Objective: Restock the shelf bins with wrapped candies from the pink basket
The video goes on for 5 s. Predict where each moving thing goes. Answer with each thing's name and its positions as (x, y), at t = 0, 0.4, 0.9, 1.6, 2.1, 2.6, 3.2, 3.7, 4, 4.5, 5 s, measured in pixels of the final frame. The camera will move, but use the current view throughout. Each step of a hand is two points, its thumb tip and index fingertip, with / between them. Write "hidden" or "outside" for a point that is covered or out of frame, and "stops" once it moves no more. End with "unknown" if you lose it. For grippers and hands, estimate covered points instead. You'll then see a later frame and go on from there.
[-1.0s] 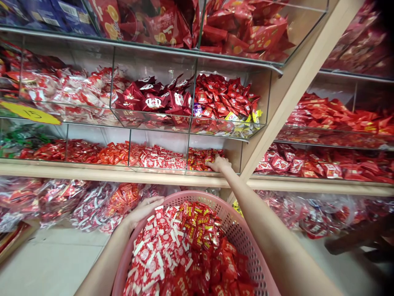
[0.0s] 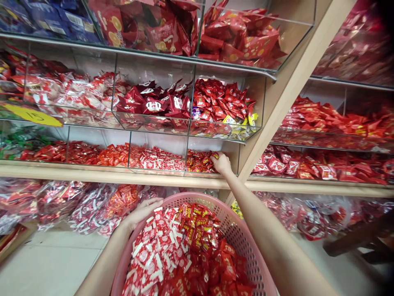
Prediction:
handful of red and gold wrapped candies: (215, 157) (222, 152) (217, 161) (221, 222) (220, 212) (227, 229) (226, 231) (230, 231) (230, 232) (227, 223) (221, 228)
right hand: (212, 156)/(214, 154) (218, 148)/(218, 150) (218, 145)/(215, 150) (213, 218)/(214, 221) (214, 200)/(213, 204) (219, 217)/(215, 220) (215, 218)/(219, 227) (218, 221)/(219, 225) (217, 223)/(218, 228) (228, 202)/(218, 213) (217, 216)/(214, 218)

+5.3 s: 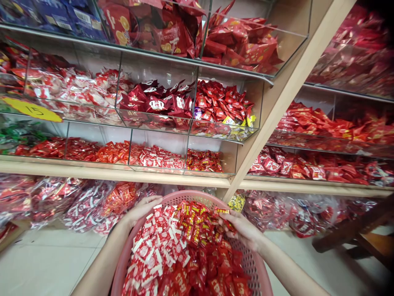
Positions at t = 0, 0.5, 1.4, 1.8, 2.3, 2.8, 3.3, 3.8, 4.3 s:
handful of red and gold wrapped candies: (225, 222) (223, 220) (219, 221) (222, 217) (217, 207) hidden hidden hidden hidden
right hand: (220, 215)/(222, 219) (216, 212)/(216, 207) (217, 218)/(218, 212) (220, 211)/(217, 204) (212, 208)/(211, 198) (228, 232)/(218, 233) (227, 232)/(223, 234) (218, 171)/(214, 165) (193, 164)/(203, 156)

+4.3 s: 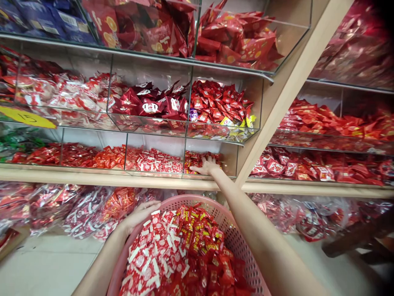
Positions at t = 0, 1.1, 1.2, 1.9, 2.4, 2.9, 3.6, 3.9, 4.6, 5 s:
pink perforated plastic basket: (188, 260) (190, 261) (190, 260) (191, 261) (190, 261) (190, 261) (190, 264) (190, 267) stops
handful of red and gold wrapped candies: hidden (214, 160) (216, 160) (218, 160) (217, 159) (217, 163) (221, 162) (226, 204) (224, 231) (228, 238)
right hand: (192, 167)/(202, 158) (212, 154)/(211, 155) (213, 154)/(212, 155) (226, 151)/(218, 152) (219, 154)/(217, 154) (217, 154)/(216, 155) (222, 155)/(218, 155) (220, 192)/(218, 195) (216, 217)/(213, 222) (218, 225)/(219, 226)

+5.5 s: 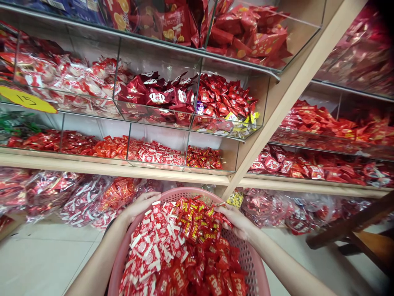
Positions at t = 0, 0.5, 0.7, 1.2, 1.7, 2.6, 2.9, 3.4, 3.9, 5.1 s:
handful of red and gold wrapped candies: (223, 219) (221, 219) (221, 219) (215, 206) (214, 202) (207, 197) (209, 199) (217, 212) (219, 210) hidden
right hand: (214, 208)/(214, 207) (216, 206)/(215, 204) (214, 210)/(214, 204) (207, 201)/(210, 195) (208, 198)/(209, 191) (202, 194)/(204, 189) (204, 192)/(205, 189) (215, 203)/(211, 204) (218, 208)/(217, 206) (189, 204)/(182, 193)

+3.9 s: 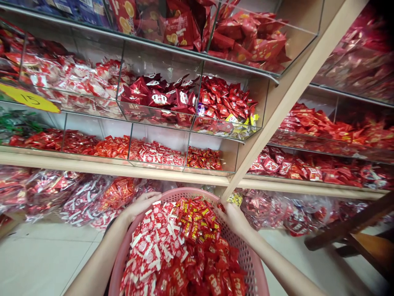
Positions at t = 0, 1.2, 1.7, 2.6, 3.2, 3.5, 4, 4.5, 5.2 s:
handful of red and gold wrapped candies: hidden hidden hidden hidden hidden (212, 159) (219, 158) (217, 175) (199, 200)
right hand: (218, 208)/(216, 206) (189, 203)/(183, 193) (200, 165)/(198, 160) (201, 167)/(208, 161) (201, 167)/(208, 162) (208, 161)/(211, 159) (218, 151)/(218, 153) (212, 167)/(208, 170) (198, 200)/(197, 198)

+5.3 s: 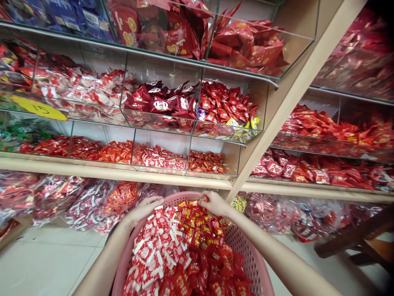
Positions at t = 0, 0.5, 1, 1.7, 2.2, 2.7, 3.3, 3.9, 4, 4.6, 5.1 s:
handful of red and gold wrapped candies: (204, 202) (217, 212) (215, 215) (214, 214) (222, 215) (227, 221) (215, 205) (213, 204) (217, 203) hidden hidden
right hand: (200, 202)/(200, 201) (210, 199)/(208, 205) (203, 205)/(205, 206) (202, 199)/(203, 201) (217, 202)/(215, 205) (222, 215)/(220, 208) (216, 203)/(209, 199) (211, 203)/(205, 198) (213, 199)/(212, 195) (207, 198)/(207, 196) (210, 197)/(211, 193)

